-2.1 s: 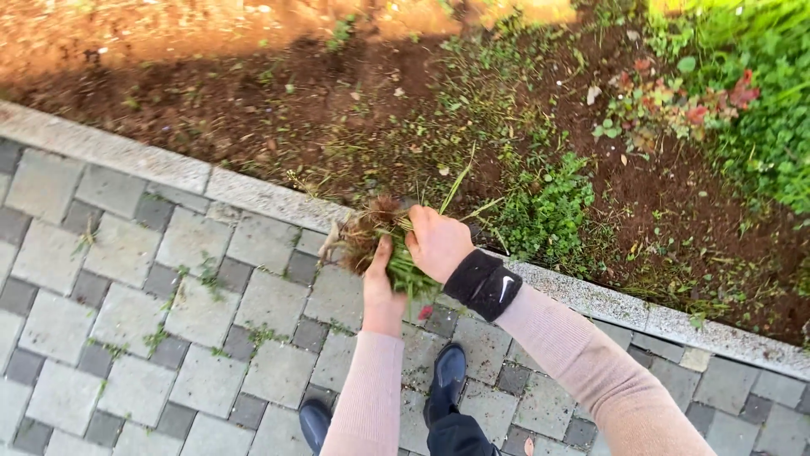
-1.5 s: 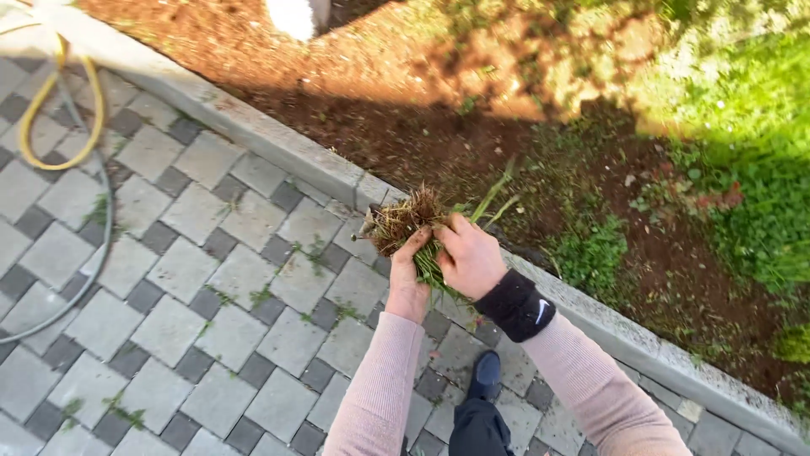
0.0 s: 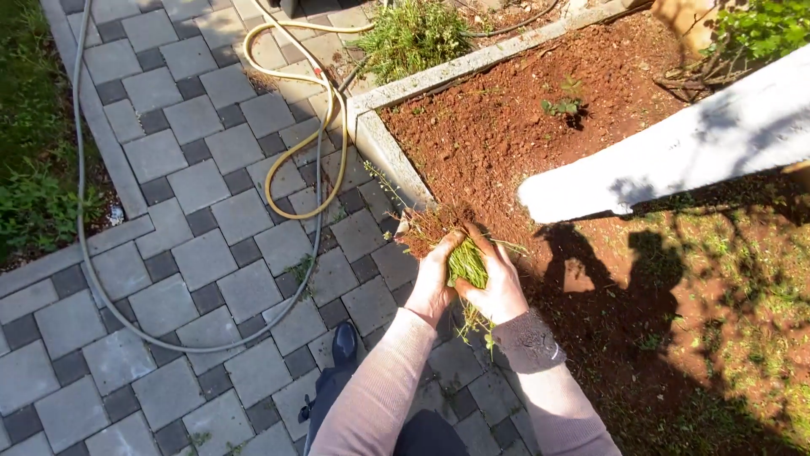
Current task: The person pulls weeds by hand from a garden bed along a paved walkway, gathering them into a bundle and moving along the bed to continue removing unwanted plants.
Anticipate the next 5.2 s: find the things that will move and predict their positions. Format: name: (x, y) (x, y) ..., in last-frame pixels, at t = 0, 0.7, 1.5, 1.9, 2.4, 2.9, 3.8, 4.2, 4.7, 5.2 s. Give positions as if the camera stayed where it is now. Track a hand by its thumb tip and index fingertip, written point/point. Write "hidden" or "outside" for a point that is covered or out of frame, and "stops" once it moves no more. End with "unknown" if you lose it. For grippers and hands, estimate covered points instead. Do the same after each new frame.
bundle of weeds with soil-covered roots: (452, 247) (400, 67) outside outside hidden hidden hidden hidden hidden hidden
left hand: (461, 234)/(462, 230) (398, 29)/(398, 54) outside outside outside (454, 56)/(465, 67) (408, 304)/(411, 310) outside outside outside
right hand: (462, 282)/(471, 226) (395, 86)/(417, 55) outside outside (431, 41)/(434, 43) (452, 89)/(456, 81) (400, 311)/(410, 307) outside outside outside

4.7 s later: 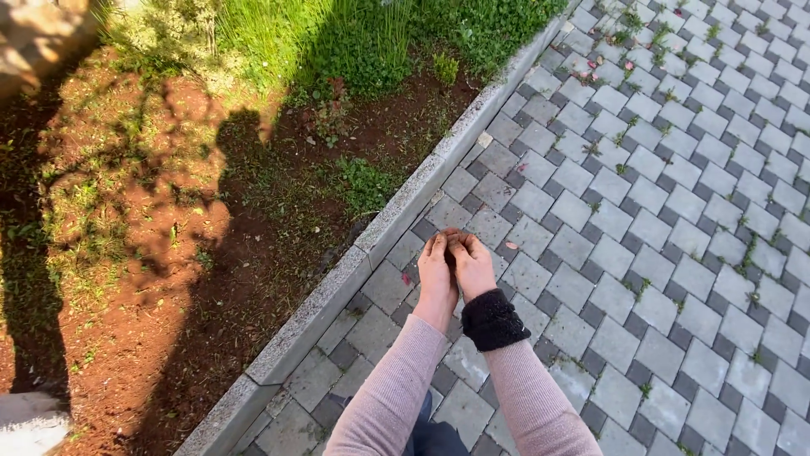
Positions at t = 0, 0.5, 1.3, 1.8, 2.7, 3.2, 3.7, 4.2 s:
left hand: (446, 232)/(451, 230) (529, 135)/(529, 132) (541, 43)/(541, 41) (532, 2)/(532, 1) outside outside (406, 8)/(403, 9) (361, 39)/(360, 39)
right hand: (455, 243)/(447, 236) (528, 142)/(521, 138) (541, 54)/(534, 55) (530, 21)/(524, 23) outside outside (415, 25)/(410, 27) (372, 60)/(362, 62)

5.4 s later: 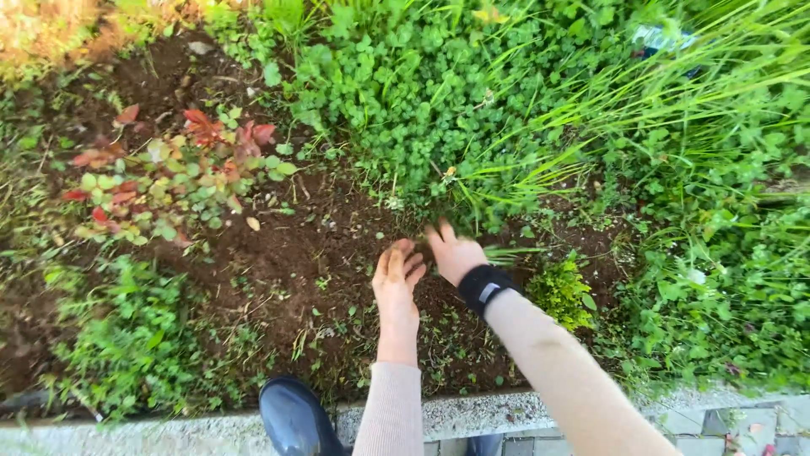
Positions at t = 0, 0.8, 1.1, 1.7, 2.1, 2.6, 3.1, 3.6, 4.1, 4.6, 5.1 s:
bunch of long green grass and weeds: (491, 255) (502, 276) (491, 219) (492, 221) (492, 235) (505, 205) (482, 277) (532, 212) (535, 213) (527, 287) (530, 237)
left hand: (395, 249)/(404, 242) (385, 251)/(395, 244) (392, 252)/(400, 245) (398, 252)/(406, 246) (404, 253)/(412, 245) (401, 252)/(409, 246) (402, 248)/(415, 243) (406, 249)/(416, 243) (407, 246)/(418, 241) (406, 244)/(415, 238) (416, 244)/(423, 241)
right hand: (441, 248)/(429, 230) (441, 291)/(448, 276) (439, 222)/(436, 213) (440, 229)/(448, 229) (450, 252)/(455, 236) (460, 201)/(463, 194) (444, 312)/(446, 299) (471, 223)/(484, 192) (482, 212)/(485, 208) (465, 288)/(475, 278) (466, 237)/(482, 187)

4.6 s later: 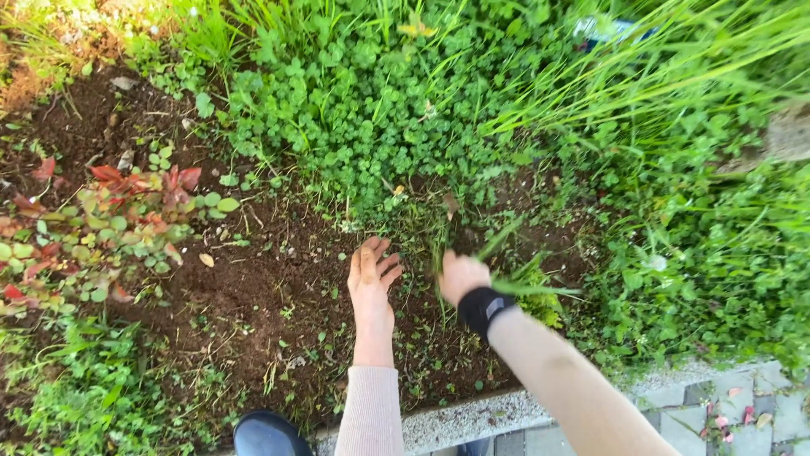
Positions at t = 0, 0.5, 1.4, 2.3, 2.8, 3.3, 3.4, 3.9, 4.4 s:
bunch of long green grass and weeds: (500, 276) (499, 226) (484, 234) (513, 213) (518, 203) (473, 261) (471, 263) (476, 219) (474, 218)
left hand: (363, 246)/(374, 239) (374, 245)/(385, 240) (371, 250)/(384, 243) (372, 243)/(385, 238) (388, 240)/(398, 237) (374, 245)/(386, 243) (373, 245)/(385, 243) (370, 252)/(382, 246) (375, 255)/(387, 252)
right hand: (439, 283)/(449, 271) (436, 231)/(448, 179) (447, 252)/(458, 227) (457, 188)/(463, 163) (456, 190)/(464, 182) (418, 294)/(424, 276) (430, 302)/(430, 273) (433, 219)/(441, 190) (434, 213)/(436, 187)

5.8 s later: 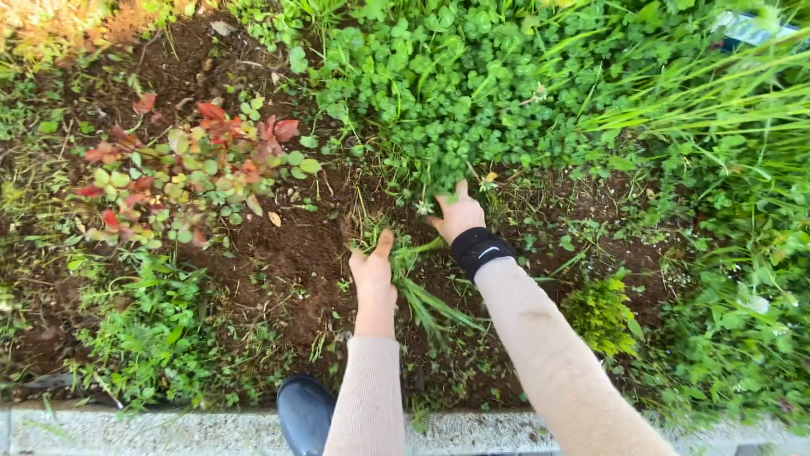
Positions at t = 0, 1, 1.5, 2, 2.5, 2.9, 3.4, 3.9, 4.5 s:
bunch of long green grass and weeds: (405, 276) (407, 276) (398, 272) (391, 267) (412, 264) (383, 256) (380, 255) (377, 255) (375, 251)
handful of leafy clover: hidden hidden hidden hidden hidden (429, 124) (431, 108) (413, 154) (391, 119)
left hand: (395, 231)/(364, 254) (402, 238)/(368, 263) (394, 241)/(359, 265) (384, 231)/(351, 257) (414, 263)/(404, 246) (377, 250)/(351, 254) (374, 257)/(362, 248) (366, 251)/(349, 251) (365, 230)/(337, 252)
right hand: (428, 220)/(439, 200) (425, 212)/(451, 172) (448, 165)/(450, 172) (439, 176)/(450, 190) (400, 231)/(405, 234) (394, 207)/(398, 193) (411, 135)/(408, 117) (413, 191)/(427, 180) (374, 153)/(375, 143)

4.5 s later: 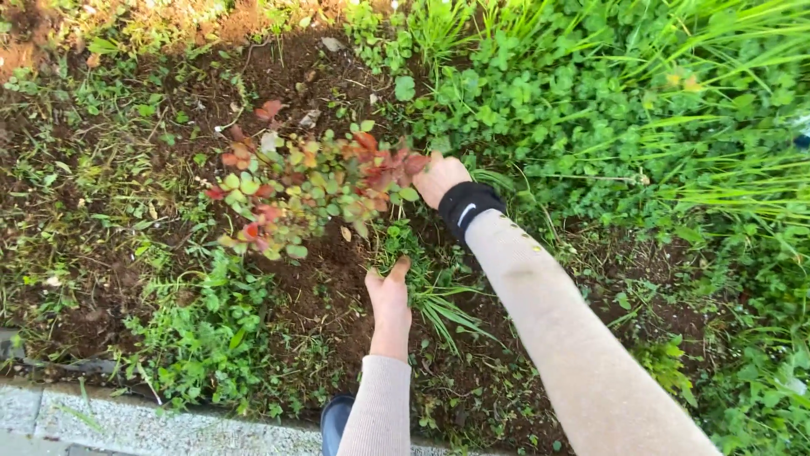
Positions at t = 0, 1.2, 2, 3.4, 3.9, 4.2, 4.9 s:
bunch of long green grass and weeds: (418, 279) (400, 284) (409, 272) (418, 289) (421, 285) (422, 279) (424, 272)
handful of leafy clover: (445, 152) (452, 178) (434, 114) (457, 131) (456, 133) (454, 130) (452, 191)
left hand: (415, 258)/(376, 272) (396, 263)/(357, 278) (405, 249)/(375, 251) (407, 273)/(390, 261) (412, 280)/(395, 264) (413, 271)/(397, 255) (411, 271)/(396, 255)
right hand: (420, 180)/(422, 170) (437, 220)/(449, 213) (416, 146)/(418, 133) (439, 158)/(433, 143) (460, 163)/(443, 133) (436, 146)/(441, 149) (447, 222)/(443, 204)

